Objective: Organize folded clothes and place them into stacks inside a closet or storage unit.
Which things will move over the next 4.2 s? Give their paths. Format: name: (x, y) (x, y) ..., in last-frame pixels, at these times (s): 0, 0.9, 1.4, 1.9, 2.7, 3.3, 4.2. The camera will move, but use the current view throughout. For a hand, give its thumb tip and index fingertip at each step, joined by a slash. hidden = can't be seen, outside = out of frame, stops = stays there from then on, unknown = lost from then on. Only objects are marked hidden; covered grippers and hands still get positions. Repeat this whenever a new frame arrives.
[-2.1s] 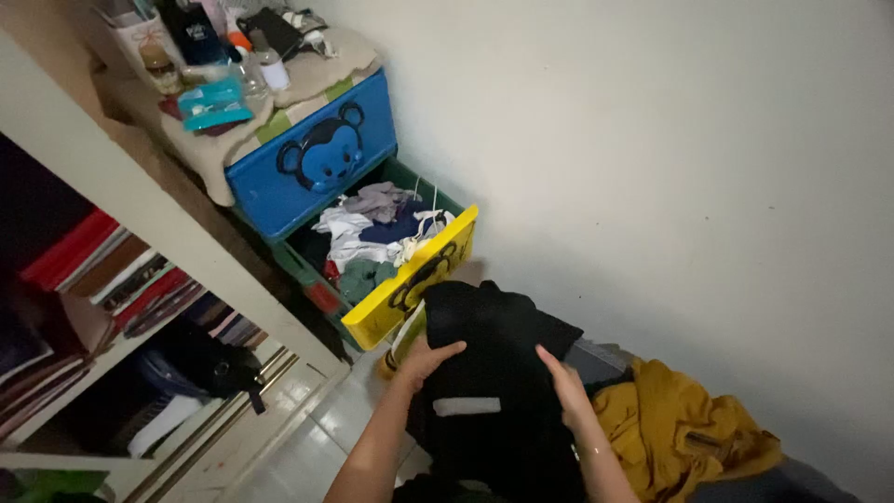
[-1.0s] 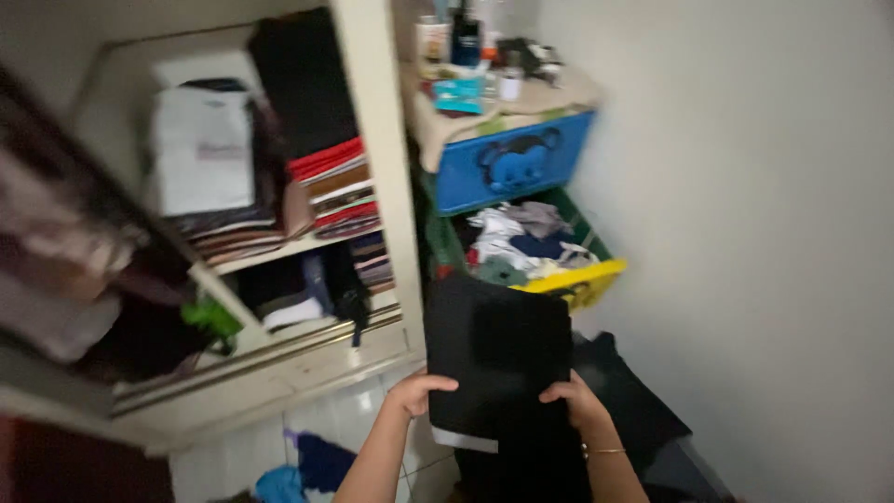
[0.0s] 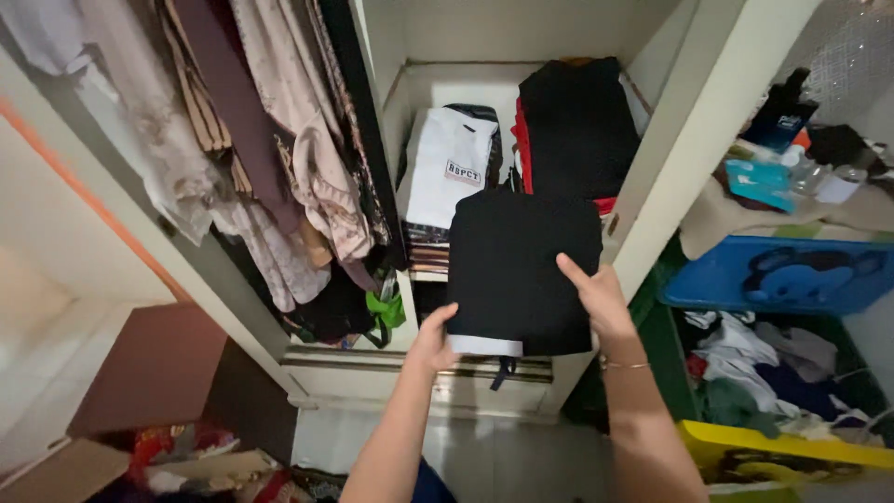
folded black garment with grey stripe: (522, 272) (550, 112) (559, 131) (585, 147) (569, 156) stops
left hand: (454, 306)/(478, 301) (522, 144)/(523, 128) (539, 150)/(545, 147) (558, 171)/(561, 166) (546, 125)/(532, 115) (549, 108)/(536, 104) (617, 146)/(629, 125)
right hand: (562, 257)/(563, 246) (584, 64)/(612, 84) (594, 73)/(629, 92) (563, 107)/(602, 80) (573, 131)/(604, 105) (541, 153)/(589, 109) (551, 186)/(561, 158)

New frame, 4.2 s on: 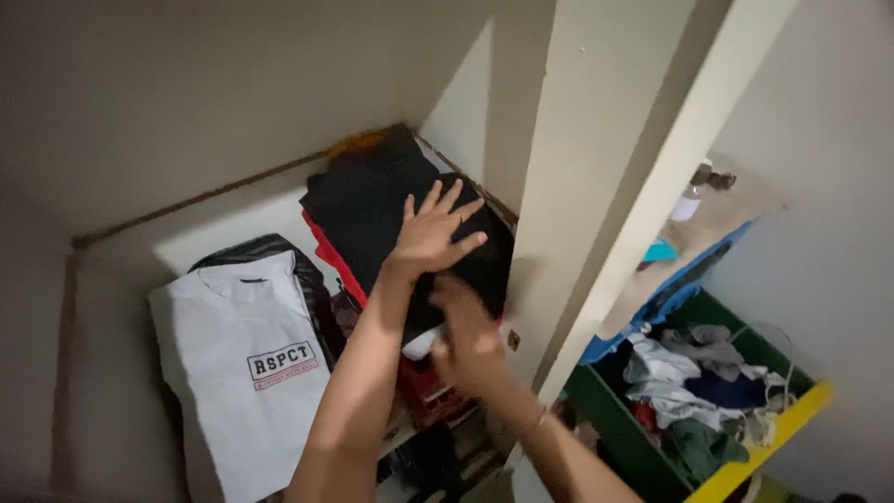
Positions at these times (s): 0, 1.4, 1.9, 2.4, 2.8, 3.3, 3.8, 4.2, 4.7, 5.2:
folded black garment with grey stripe: (426, 258) (454, 283) (454, 283) hidden hidden hidden hidden hidden hidden hidden
left hand: (483, 239)/(480, 202) (425, 269)/(419, 198) outside outside outside outside outside/(821, 494) outside/(739, 472) outside outside
right hand: (437, 344)/(431, 302) (551, 385)/(570, 267) outside outside outside outside outside outside outside outside

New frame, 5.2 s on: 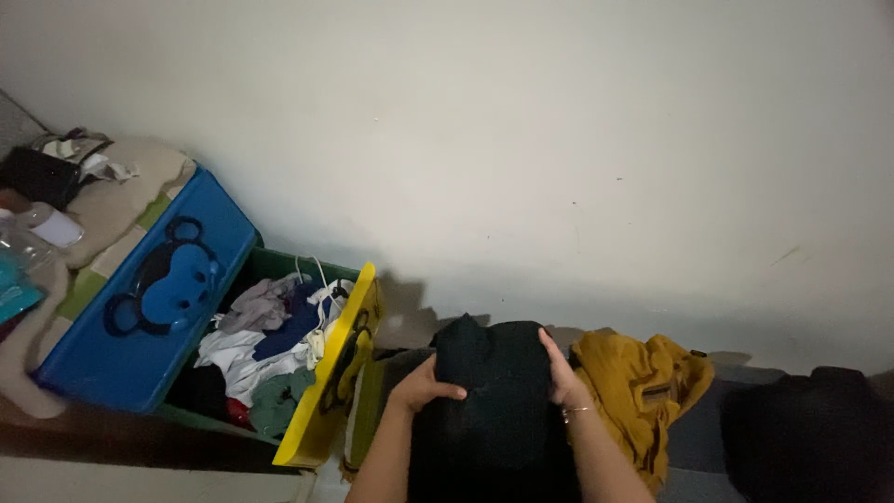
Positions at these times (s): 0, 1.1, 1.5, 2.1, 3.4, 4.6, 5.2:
black jeans: (489, 405) (538, 327) (678, 247) (655, 363) (642, 402) (691, 378) (662, 378)
left hand: (460, 386)/(457, 344) (490, 228)/(506, 204) (600, 149)/(611, 145) (615, 346)/(616, 333) (600, 393)/(587, 389) (625, 384)/(660, 368) (547, 450)/(612, 427)
right hand: (543, 328)/(512, 341) (650, 235)/(626, 234) (732, 182)/(743, 189) (720, 397)/(691, 381) (680, 367)/(690, 366) (679, 385)/(687, 349) (637, 474)/(629, 419)

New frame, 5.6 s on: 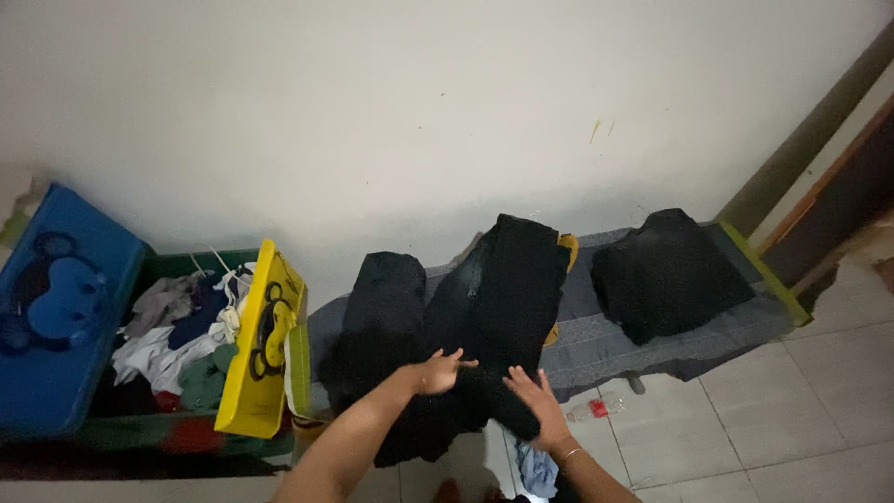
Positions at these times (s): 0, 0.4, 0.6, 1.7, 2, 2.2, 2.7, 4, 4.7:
black jeans: (500, 314) (514, 291) (508, 289) (515, 292) (508, 282) (515, 292) (516, 314) (501, 311) (492, 305)
left hand: (458, 379)/(479, 367) (490, 307)/(470, 299) (469, 286)/(463, 290) (489, 318)/(502, 312) (478, 286)/(487, 277) (489, 296)/(507, 298) (446, 288)/(465, 310) (468, 311)/(465, 306) (505, 311)/(499, 277)
right hand: (505, 421)/(502, 373) (541, 329)/(545, 328) (538, 312)/(547, 314) (518, 337)/(521, 313) (506, 319)/(510, 324) (514, 351)/(514, 346) (548, 302)/(540, 286) (538, 299)/(548, 297) (531, 287)/(560, 281)

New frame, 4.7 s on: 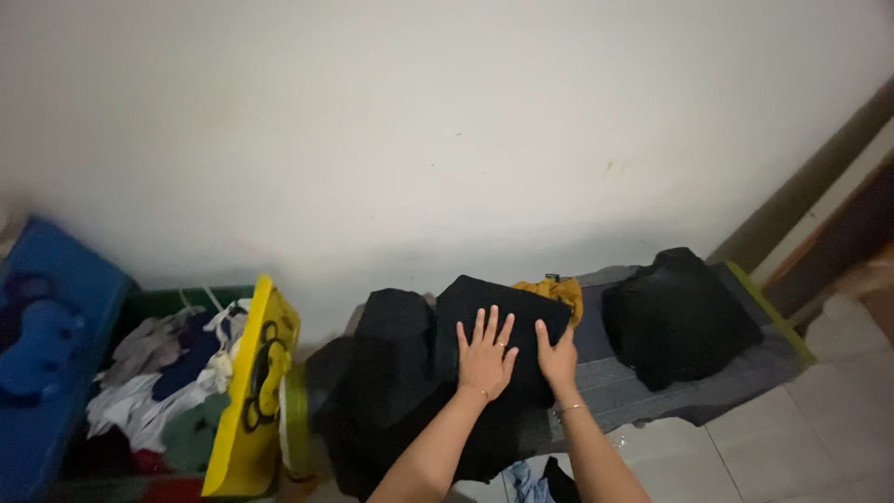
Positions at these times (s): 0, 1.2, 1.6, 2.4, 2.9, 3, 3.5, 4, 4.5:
black jeans: (500, 338) (489, 334) (480, 347) (406, 402) (291, 495) outside outside hidden hidden
left hand: (515, 347)/(510, 311) (476, 358)/(478, 368) (468, 379)/(455, 374) (322, 502)/(348, 449) outside outside outside outside outside
right hand: (540, 321)/(567, 315) (493, 380)/(490, 392) (534, 354)/(567, 341) (458, 404)/(447, 369) (308, 463)/(315, 398) (281, 489)/(288, 403) outside unknown

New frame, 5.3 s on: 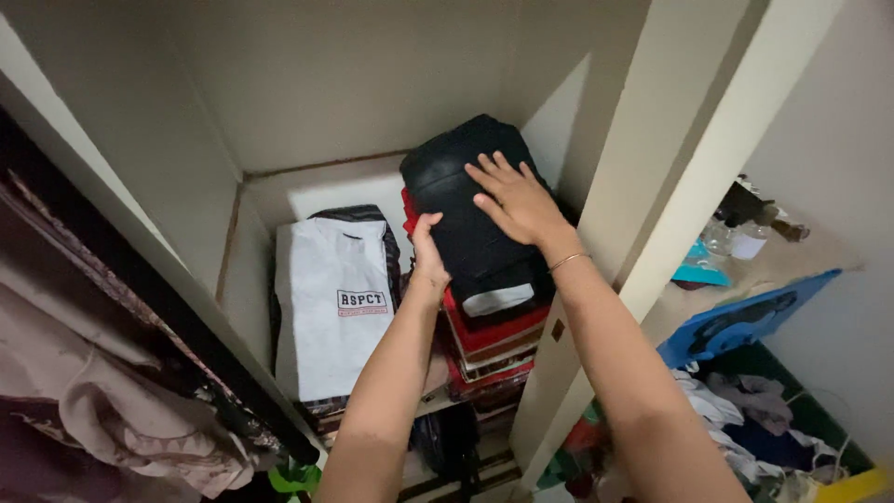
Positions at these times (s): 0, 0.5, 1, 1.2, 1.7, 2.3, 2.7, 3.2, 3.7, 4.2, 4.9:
black jeans: (475, 203) (481, 206) (477, 212) (477, 213) (472, 214) (473, 223) (473, 223) (473, 223) (473, 223) (473, 223) hidden
left hand: (437, 214)/(458, 201) (449, 212)/(471, 212) (461, 192)/(420, 183) (461, 197)/(421, 186) (467, 199)/(464, 175) (450, 204)/(437, 177) (414, 232)/(426, 218) (411, 241)/(412, 211) (518, 303)/(522, 247) (823, 431)/(835, 362) outside
right hand: (476, 201)/(468, 166) (467, 212)/(483, 174) (462, 226)/(486, 182) (460, 235)/(486, 186) (476, 191)/(485, 166) (477, 201)/(485, 179) (474, 216)/(492, 188) (502, 226)/(513, 192) (633, 364)/(634, 267) outside outside

